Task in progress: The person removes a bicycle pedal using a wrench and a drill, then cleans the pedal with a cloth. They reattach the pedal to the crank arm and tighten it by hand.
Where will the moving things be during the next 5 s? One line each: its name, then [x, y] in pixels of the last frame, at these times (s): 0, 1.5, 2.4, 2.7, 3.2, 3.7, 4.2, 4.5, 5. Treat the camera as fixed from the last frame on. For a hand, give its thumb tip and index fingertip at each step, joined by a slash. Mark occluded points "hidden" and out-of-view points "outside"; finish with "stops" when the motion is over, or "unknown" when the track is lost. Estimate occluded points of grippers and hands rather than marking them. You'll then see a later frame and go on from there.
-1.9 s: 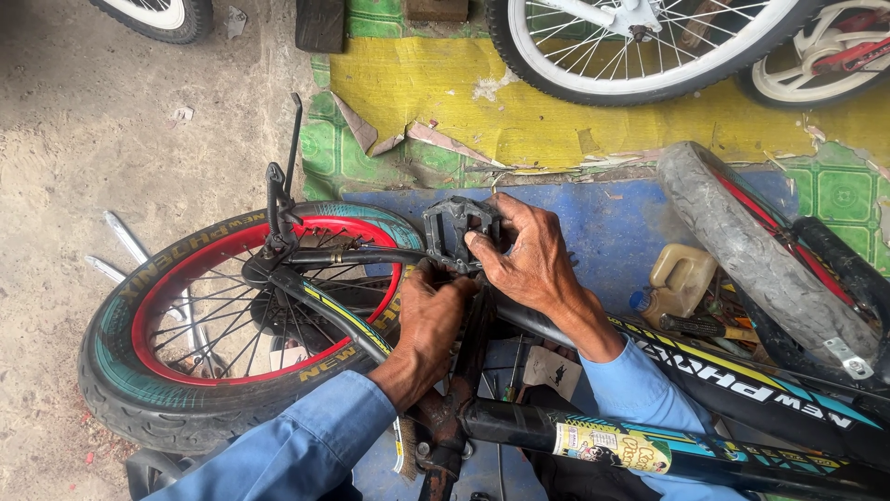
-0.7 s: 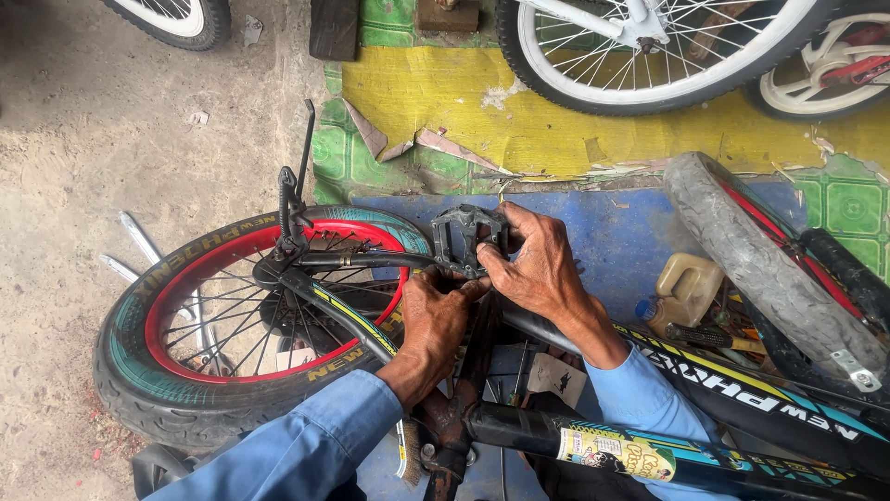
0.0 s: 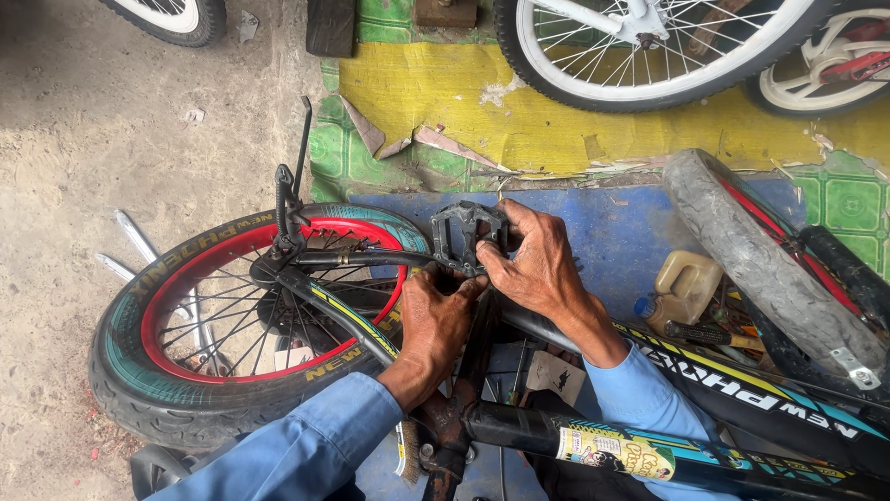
left hand: [482, 280]/[469, 279] [459, 276]/[464, 271] [464, 247]/[456, 232] [464, 251]/[456, 233] [464, 252]/[454, 233] [462, 274]/[457, 256] [458, 277]/[471, 272] [471, 278]/[467, 272] [484, 275]/[459, 277]
right hand: [484, 242]/[496, 225] [483, 244]/[502, 229] [472, 283]/[494, 195] [471, 286]/[501, 195] [474, 284]/[488, 207] [481, 233]/[488, 220] [476, 231]/[484, 215] stops

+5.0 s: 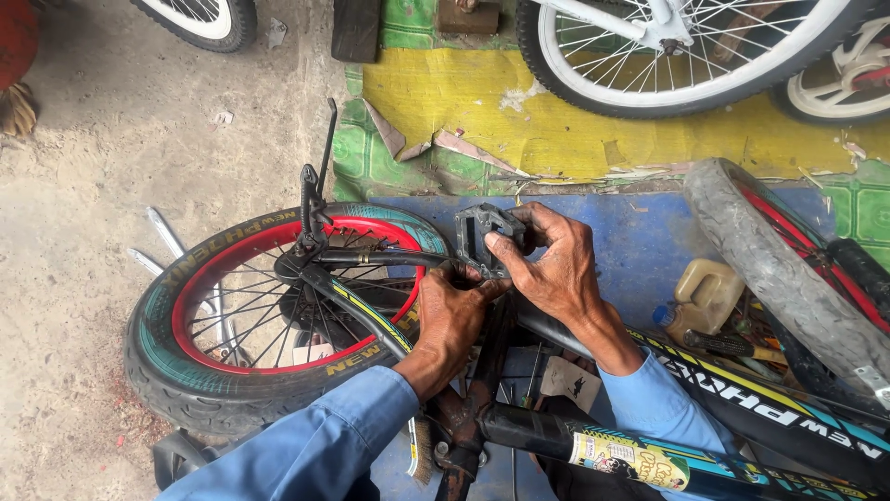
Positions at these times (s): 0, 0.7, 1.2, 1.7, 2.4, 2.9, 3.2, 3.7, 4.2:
left hand: [505, 281]/[479, 282] [497, 283]/[489, 275] [464, 254]/[466, 243] [482, 284]/[489, 280] [485, 268]/[487, 271] [483, 280]/[485, 282] [475, 275]/[478, 262] [489, 278]/[482, 254] [498, 288]/[481, 254]
right hand: [492, 239]/[503, 224] [493, 237]/[505, 194] [484, 240]/[491, 197] [471, 248]/[491, 198] [506, 221]/[503, 190] [508, 236]/[503, 201] [507, 236]/[506, 200] [504, 234]/[498, 204] [502, 233]/[493, 201]

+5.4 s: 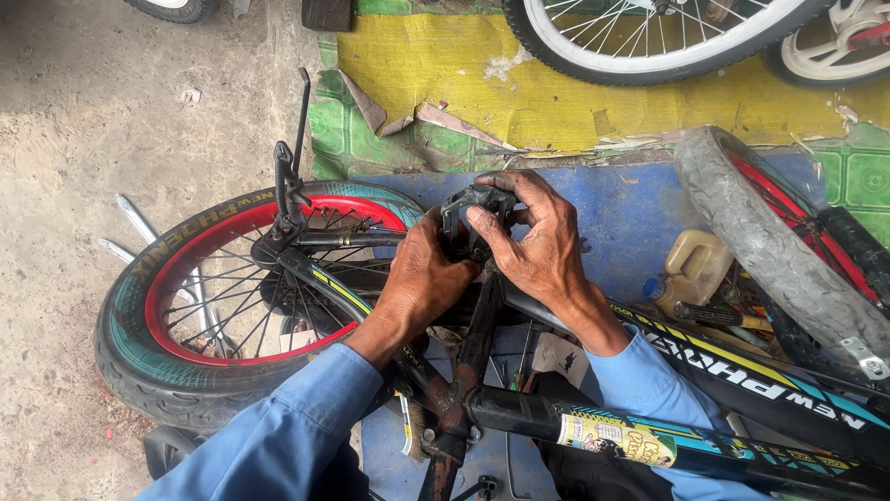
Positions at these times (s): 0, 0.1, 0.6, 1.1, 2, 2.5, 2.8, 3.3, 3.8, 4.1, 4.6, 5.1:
black bicycle pedal: [476, 220] [476, 219] [477, 219] [475, 219] [472, 216] [471, 216] [472, 215] [469, 215] [470, 220] [470, 219] [472, 219] [467, 253]
left hand: [475, 262]/[454, 221] [477, 264]/[454, 224] [490, 268]/[457, 215] [487, 265]/[456, 221] [470, 263]/[455, 234] [476, 264]/[461, 228] [475, 267]/[461, 232] [479, 267]/[458, 229] [481, 269]/[454, 229] [486, 269]/[456, 220] [483, 263]/[456, 215] [433, 308]/[399, 239]
right hand: [473, 213]/[481, 183] [474, 212]/[480, 184] [473, 214]/[481, 184] [472, 213]/[480, 184] [471, 210]/[480, 182] [463, 215]/[477, 182] [467, 212]/[474, 177] [472, 205]/[478, 178] [470, 212]/[483, 180] [470, 213]/[482, 179] [469, 214]/[481, 176] [505, 195]/[509, 153]

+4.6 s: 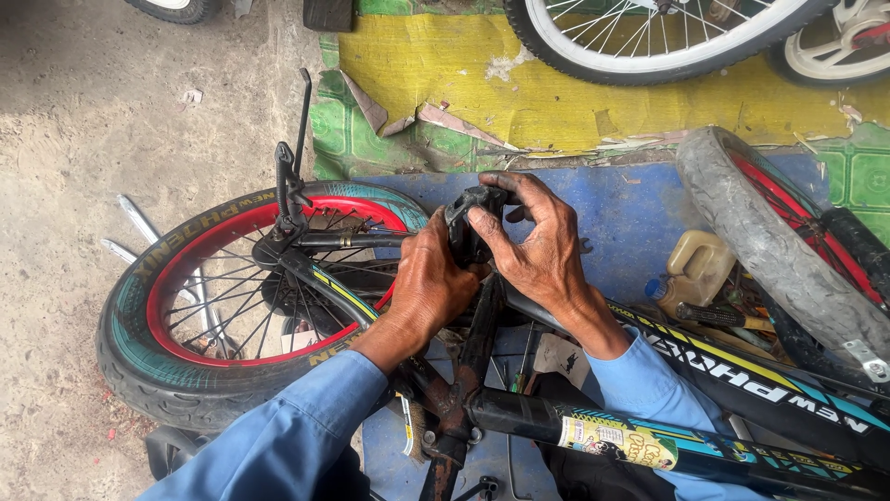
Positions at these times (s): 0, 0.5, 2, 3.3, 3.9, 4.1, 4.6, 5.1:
black bicycle pedal: [476, 221] [402, 245] stops
black Phoenix bicycle with yellow saddle: [480, 337] [480, 337] [489, 340] outside [494, 499] [484, 469] outside [478, 279]
left hand: [485, 265]/[458, 217] [437, 311]/[402, 241] outside outside outside outside outside outside
right hand: [472, 216]/[484, 178] [508, 197]/[512, 154] [539, 202]/[537, 187] [546, 165]/[539, 126] [800, 418]/[850, 367] outside outside outside

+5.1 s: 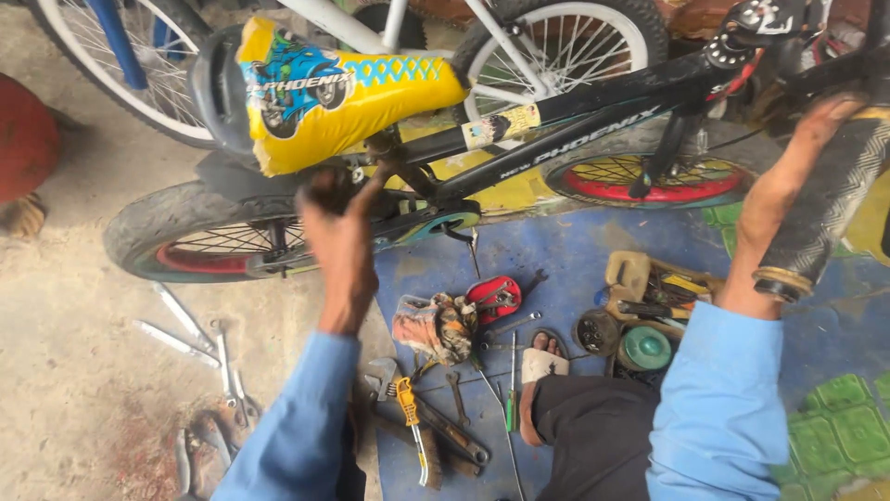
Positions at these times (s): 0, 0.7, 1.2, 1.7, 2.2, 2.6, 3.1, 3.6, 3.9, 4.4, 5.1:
black Phoenix bicycle with yellow saddle: [431, 188] [444, 200] [442, 204] [435, 221] [442, 204] [434, 211] [427, 206] [442, 216] [423, 210] [430, 218] [439, 212]
small silver wrench: [513, 324] [513, 324] [513, 324] [513, 324] [513, 324] [509, 323] [570, 268] [530, 187] hidden hidden hidden
left hand: [353, 185]/[334, 180] [383, 171]/[377, 157] [371, 133]/[373, 127] [352, 128]/[365, 131] [350, 115]/[364, 128] [351, 134]/[360, 128] [381, 177]/[366, 146] [370, 190]/[359, 172] [398, 232]/[398, 224] [376, 199]/[388, 198] [406, 190]/[404, 182]
right hand: [800, 137]/[847, 110] [839, 117]/[856, 102] [832, 92]/[814, 88] [532, 341]/[529, 326] [530, 324]/[521, 305] [536, 326]/[524, 311] [597, 273]/[598, 271] [545, 186]/[543, 181] [455, 158]/[453, 155] [448, 166]/[441, 147] [425, 152]/[430, 140]

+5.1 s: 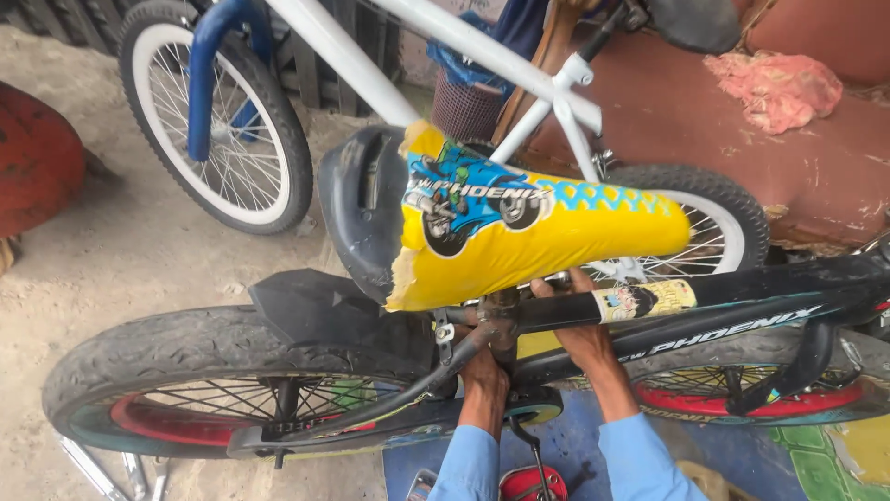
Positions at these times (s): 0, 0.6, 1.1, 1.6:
left hand: [483, 319]/[480, 309] [489, 318]/[490, 311] [485, 319]/[483, 308] [474, 312]/[503, 303]
right hand: [535, 287]/[541, 275] [546, 322]/[540, 315] [500, 335]/[508, 310] [531, 315]/[518, 292]

